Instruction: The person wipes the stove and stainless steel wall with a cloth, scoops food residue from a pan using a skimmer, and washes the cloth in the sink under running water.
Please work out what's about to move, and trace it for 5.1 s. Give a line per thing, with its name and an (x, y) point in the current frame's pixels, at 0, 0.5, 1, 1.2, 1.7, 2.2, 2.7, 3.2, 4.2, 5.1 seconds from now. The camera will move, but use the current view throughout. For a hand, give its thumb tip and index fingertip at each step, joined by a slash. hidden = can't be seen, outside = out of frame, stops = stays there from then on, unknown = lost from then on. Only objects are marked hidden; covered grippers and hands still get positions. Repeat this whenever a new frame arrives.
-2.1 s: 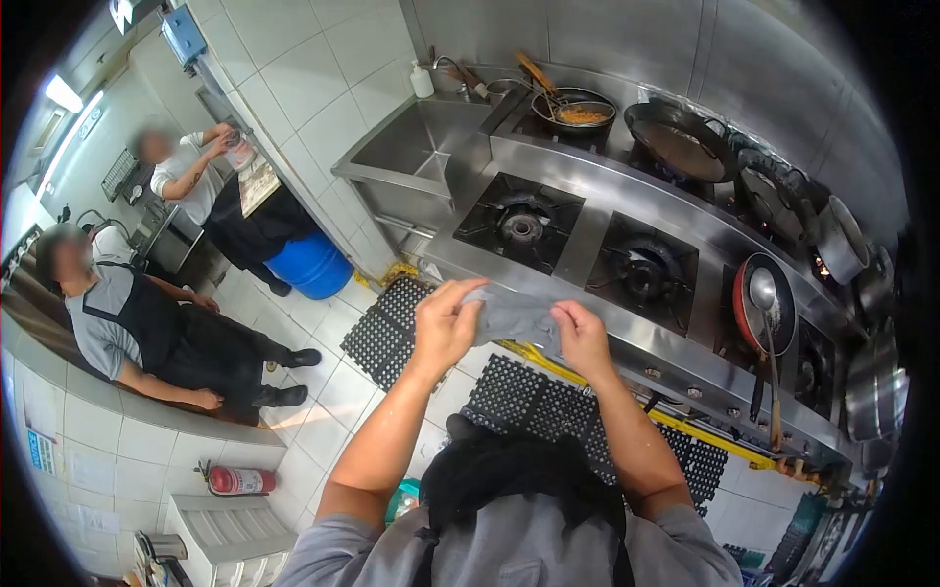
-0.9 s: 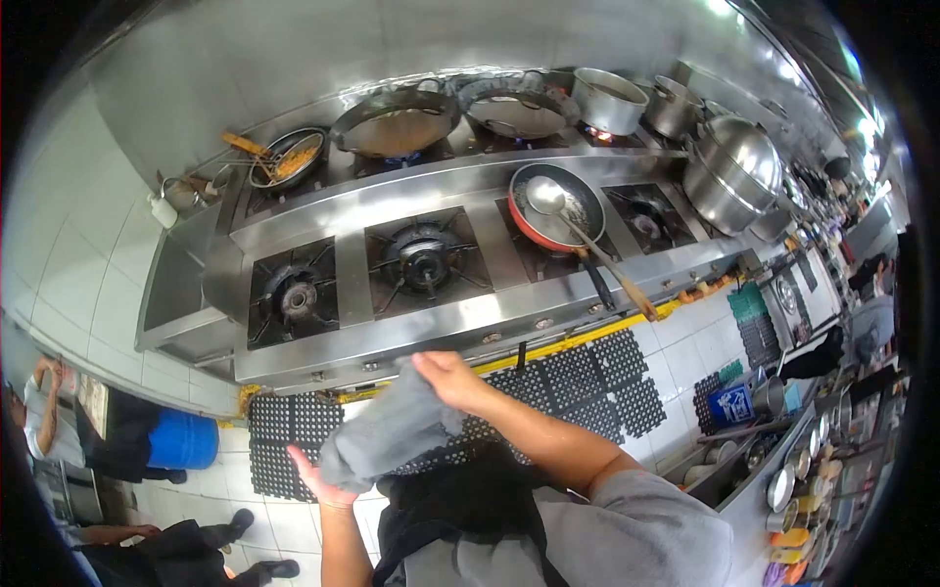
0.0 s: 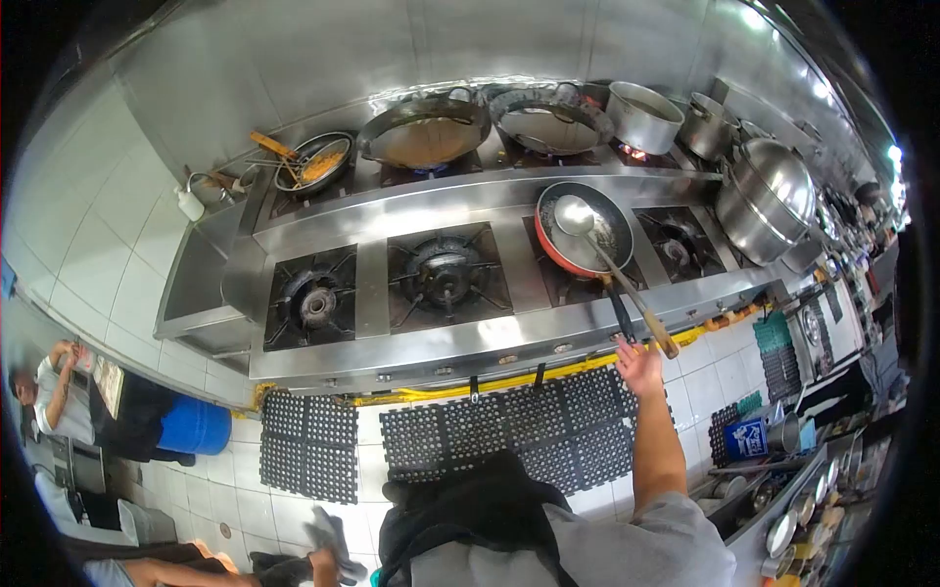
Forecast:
grey cloth: (332, 546) (354, 555) (337, 543) (316, 517) (329, 426) (358, 503) (358, 546) (376, 498) (197, 420) (154, 339)
red frying pan: (583, 229) (580, 230) (620, 289) (644, 365) (608, 438) (584, 359) hidden hidden hidden hidden
steel ladle with wooden handle: (604, 255) (598, 257) (628, 316) (645, 395) (602, 457) (585, 383) hidden hidden hidden hidden
left hand: (330, 536)/(329, 534) (341, 555)/(348, 559) (317, 534)/(320, 533) (309, 506)/(308, 505) (314, 434)/(312, 432) (337, 504)/(335, 506) (334, 553)/(330, 557) (355, 511)/(349, 512) (194, 463)/(190, 463) (151, 342)/(156, 338)
right hand: (653, 337)/(632, 338) (598, 304)/(598, 309) (625, 409)/(633, 406) (616, 487)/(625, 485) (563, 514)/(567, 524) (567, 409)/(569, 414) (554, 371)/(555, 375) (555, 491)/(559, 502) (198, 388)/(207, 384) (169, 285)/(175, 283)

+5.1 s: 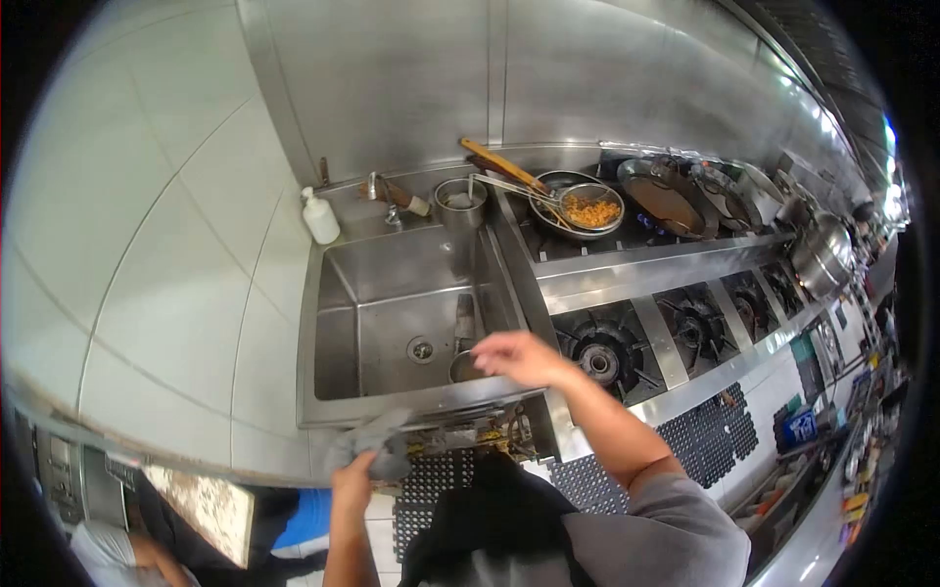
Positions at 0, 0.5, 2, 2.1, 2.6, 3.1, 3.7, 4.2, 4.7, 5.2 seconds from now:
grey cloth: (370, 446) (326, 455) (482, 470) (480, 482) (425, 526) (419, 544) (361, 513) (355, 500) hidden hidden
round mesh skimmer with wire handle: (589, 208) (589, 208) outside outside outside outside (682, 550) (733, 298) (719, 182) (701, 194)
left hand: (371, 454)/(369, 443) (305, 437)/(312, 433) (489, 476)/(486, 465) (481, 492)/(471, 478) (430, 537)/(412, 526) (420, 551)/(403, 546) (368, 521)/(356, 514) (352, 508)/(346, 509) (431, 495)/(426, 493) (480, 505)/(473, 503)
right hand: (481, 361)/(477, 355) (506, 183)/(497, 191) outside outside outside outside outside (703, 452)/(698, 454) (744, 257)/(746, 257) (733, 240)/(733, 242)

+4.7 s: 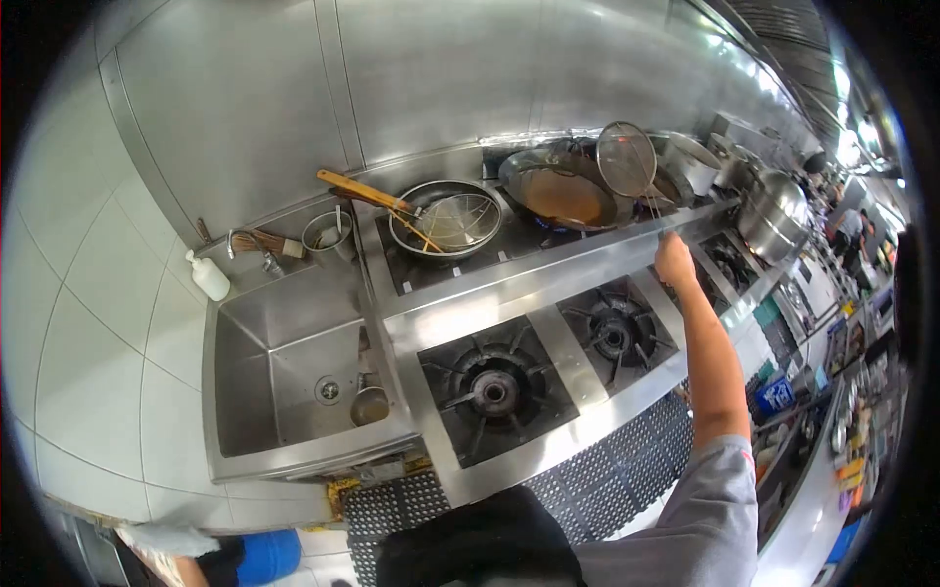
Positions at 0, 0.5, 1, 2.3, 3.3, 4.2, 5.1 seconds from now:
round mesh skimmer with wire handle: (626, 158) (611, 174) (572, 198) (586, 162) (574, 167) (571, 201) (602, 157)
left hand: (341, 539)/(340, 536) (385, 548)/(383, 545) (383, 558)/(384, 552) (451, 565)/(434, 565) (423, 569)/(416, 564) (421, 574)/(420, 568) (441, 584)/(427, 572)
right hand: (660, 246)/(664, 245) (648, 225)/(649, 227) (617, 235)/(622, 241) (631, 208)/(634, 207) (641, 210)/(644, 217) (638, 231)/(646, 236) (653, 203)/(656, 209)

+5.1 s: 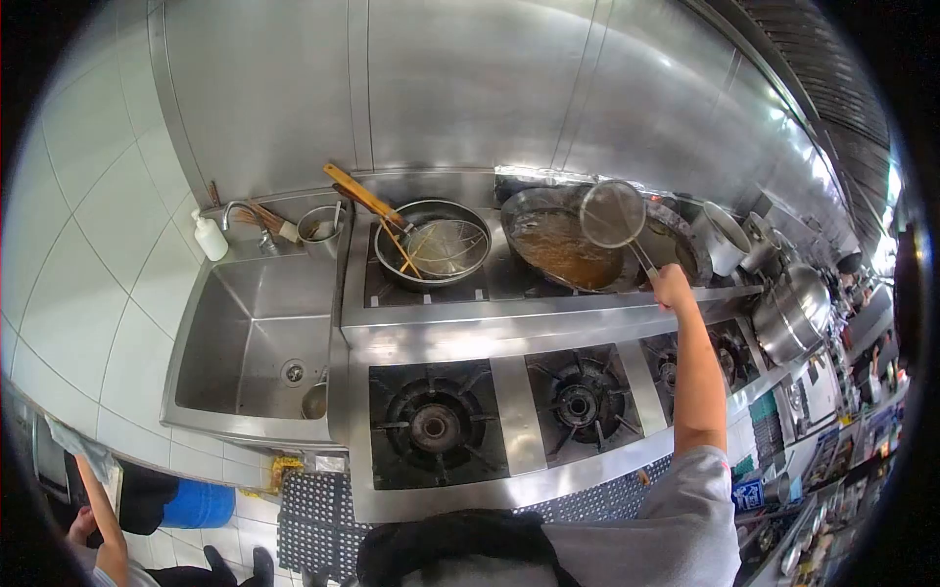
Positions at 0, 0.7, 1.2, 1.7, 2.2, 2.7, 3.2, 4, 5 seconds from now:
grey cloth: hidden hidden hidden outside outside (291, 576) (331, 475) outside outside
round mesh skimmer with wire handle: (613, 214) (554, 234) (558, 225) (583, 220) (434, 237) (447, 247) stops
left hand: (332, 584)/(324, 568) (325, 575)/(321, 564) (310, 567)/(324, 563) (337, 586)/(326, 581) outside (295, 577)/(281, 562) (319, 498)/(334, 492) outside outside
right hand: (654, 278)/(656, 285) (596, 284)/(602, 296) (617, 287)/(620, 297) (633, 290)/(637, 302) (473, 307)/(474, 317) (253, 404)/(255, 399) (352, 533)/(348, 513) (454, 565)/(453, 565) (570, 569)/(570, 560)

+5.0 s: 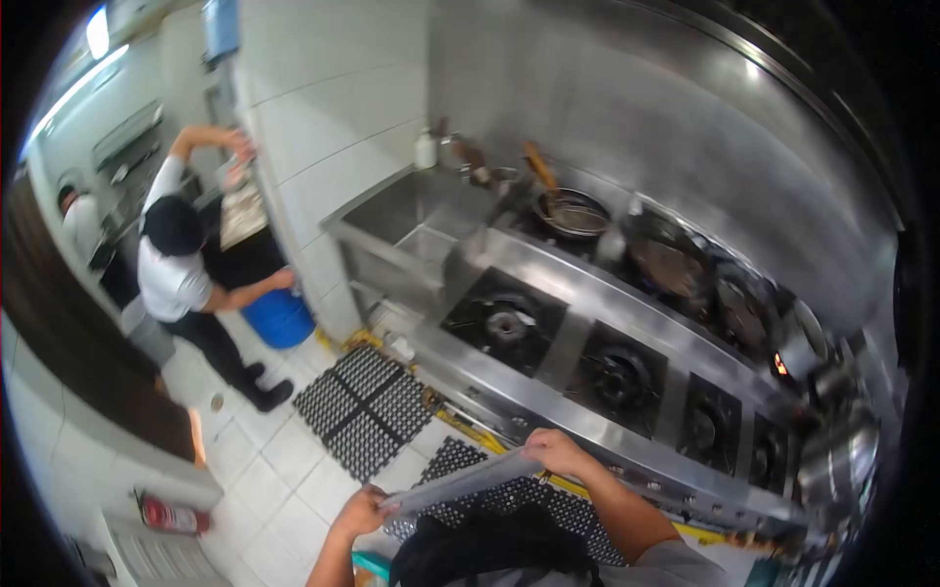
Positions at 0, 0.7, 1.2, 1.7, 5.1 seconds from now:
grey cloth: (458, 483) (696, 441) (735, 225) (716, 82) (685, 134)
left hand: (399, 507)/(391, 507) (666, 460)/(667, 440) (464, 367)/(439, 375) (476, 379)/(457, 373) (466, 381)/(456, 375)
right hand: (523, 454)/(528, 451) (688, 431)/(684, 424) (742, 200)/(732, 199) (711, 76)/(713, 63) (697, 149)/(686, 136)

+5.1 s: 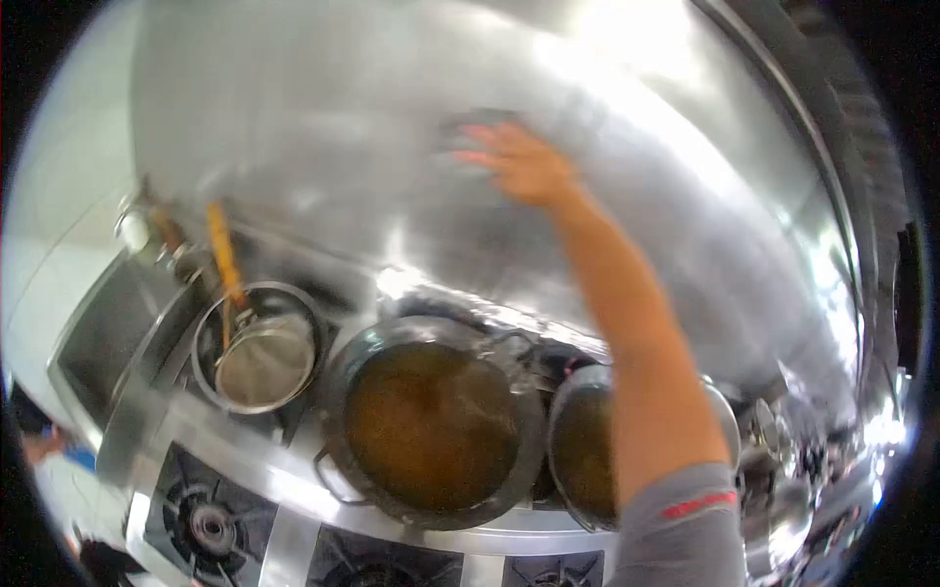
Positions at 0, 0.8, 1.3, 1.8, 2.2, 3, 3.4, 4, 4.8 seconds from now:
grey cloth: (488, 141) (360, 207) (370, 65) (669, 229) (722, 541) hidden hidden hidden hidden
right hand: (516, 172)/(489, 146) (371, 229)/(337, 218) (354, 87)/(353, 63) (653, 265)/(648, 242) unknown

